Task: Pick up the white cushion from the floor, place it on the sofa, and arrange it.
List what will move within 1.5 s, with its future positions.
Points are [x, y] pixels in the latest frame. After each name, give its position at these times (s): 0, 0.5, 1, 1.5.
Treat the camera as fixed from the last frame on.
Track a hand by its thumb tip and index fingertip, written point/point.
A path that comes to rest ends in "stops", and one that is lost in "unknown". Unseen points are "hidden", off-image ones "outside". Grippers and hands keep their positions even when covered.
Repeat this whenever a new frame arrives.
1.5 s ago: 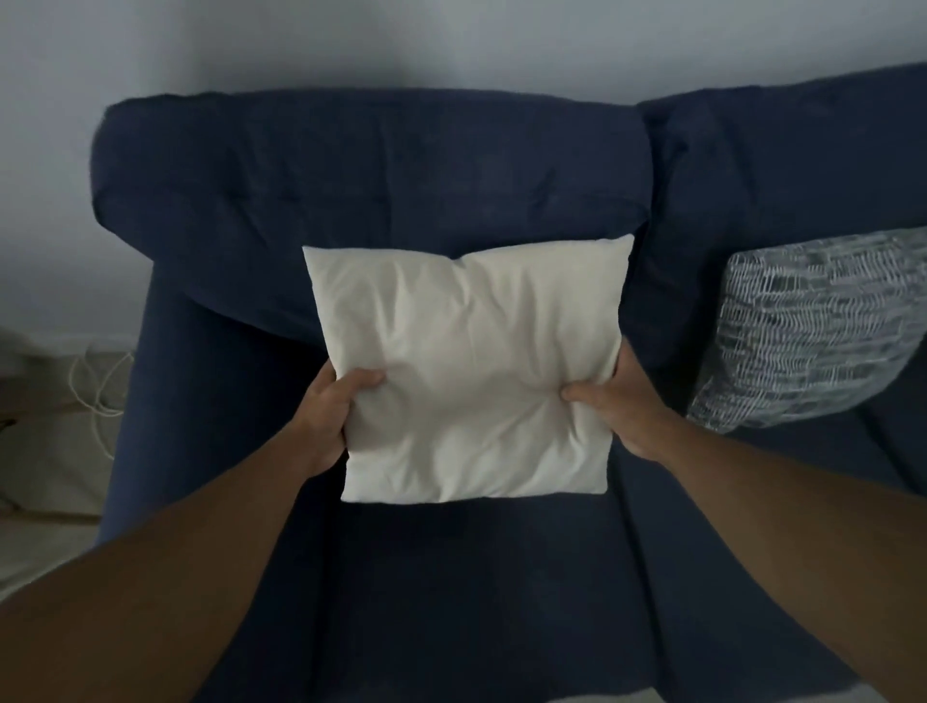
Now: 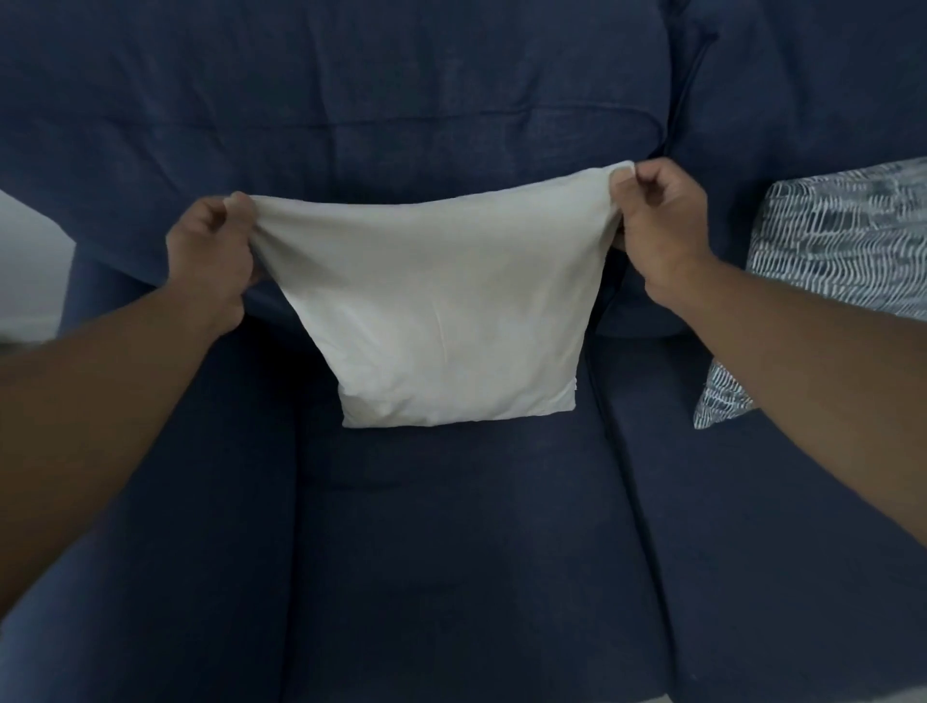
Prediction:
left hand: [243, 190]/[255, 205] [455, 294]/[450, 243] [320, 242]/[311, 220] [322, 227]/[314, 201]
right hand: [613, 170]/[611, 188] [531, 276]/[563, 210] [544, 273]/[559, 209] [560, 288]/[579, 221]

